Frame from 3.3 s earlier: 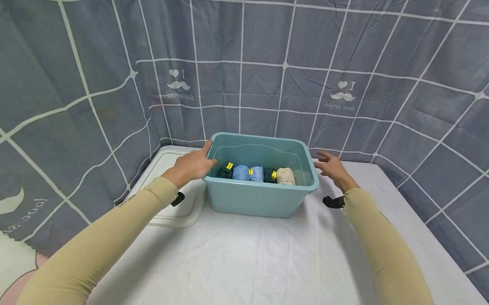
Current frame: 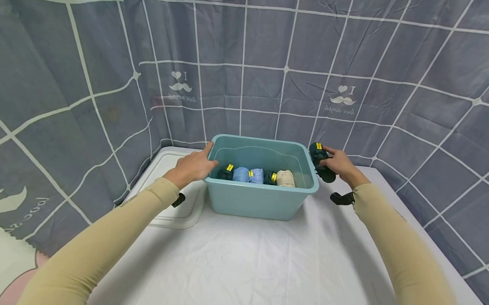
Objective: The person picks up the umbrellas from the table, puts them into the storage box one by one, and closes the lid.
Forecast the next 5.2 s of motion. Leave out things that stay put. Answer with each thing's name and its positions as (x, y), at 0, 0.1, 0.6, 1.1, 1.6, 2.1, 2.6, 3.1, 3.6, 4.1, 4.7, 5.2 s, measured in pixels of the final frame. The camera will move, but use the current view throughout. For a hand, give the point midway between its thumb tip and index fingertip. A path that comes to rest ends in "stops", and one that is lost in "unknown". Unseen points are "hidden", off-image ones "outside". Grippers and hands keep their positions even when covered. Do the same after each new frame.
dark green folded umbrella: (322, 163) (323, 161) (321, 152) (309, 150) (294, 152) (279, 158) (267, 165) (259, 170) (255, 174) (248, 174) stops
right hand: (319, 155) (320, 152) (318, 144) (304, 142) (287, 144) (270, 151) (257, 159) (249, 165) (245, 170) (247, 169) (254, 163) (273, 160)

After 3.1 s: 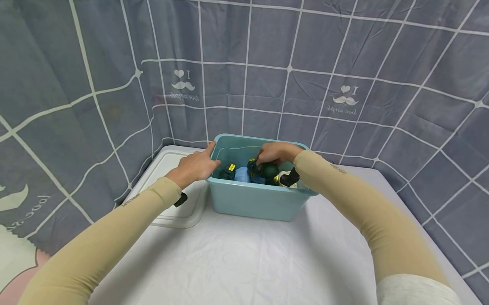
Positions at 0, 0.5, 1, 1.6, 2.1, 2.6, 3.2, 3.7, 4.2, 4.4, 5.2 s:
dark green folded umbrella: (262, 169) (258, 173) (251, 174) stops
left hand: (213, 150) (214, 150) (215, 150) (215, 151) (215, 151) (216, 150) (215, 150) (216, 150) (217, 150) (216, 149) (191, 153)
right hand: (252, 165) (248, 170) (250, 169) (258, 162) (277, 160) (294, 160) (305, 164) stops

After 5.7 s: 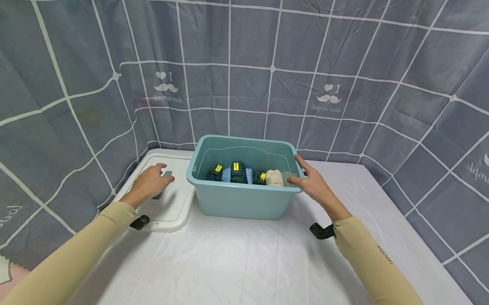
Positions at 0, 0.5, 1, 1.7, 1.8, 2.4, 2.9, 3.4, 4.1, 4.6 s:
white box lid with gray handle: (160, 188) (160, 188) (159, 188) (157, 185) (156, 183) (154, 164) (150, 147) (156, 131) (193, 132) (213, 142)
left hand: (166, 170) (158, 178) (159, 182) (156, 180) (155, 177) (153, 157) (148, 140) (153, 123) (191, 122) (213, 134)

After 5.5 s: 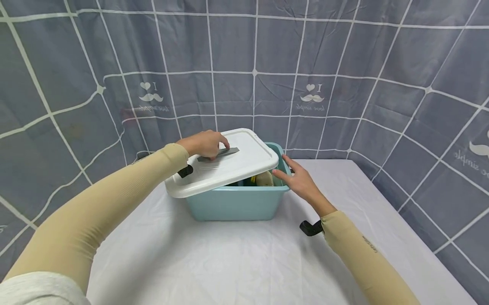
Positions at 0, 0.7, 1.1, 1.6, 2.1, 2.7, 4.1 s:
white box lid with gray handle: (219, 158) (220, 159) (220, 158) (221, 158) (228, 158) (232, 160) (233, 163)
left hand: (218, 151) (216, 152) (180, 151) (177, 153) (186, 151) (192, 149) (193, 149)
right hand: (276, 161) (265, 159) (264, 162) (264, 163) (271, 169) (273, 176) (274, 183)

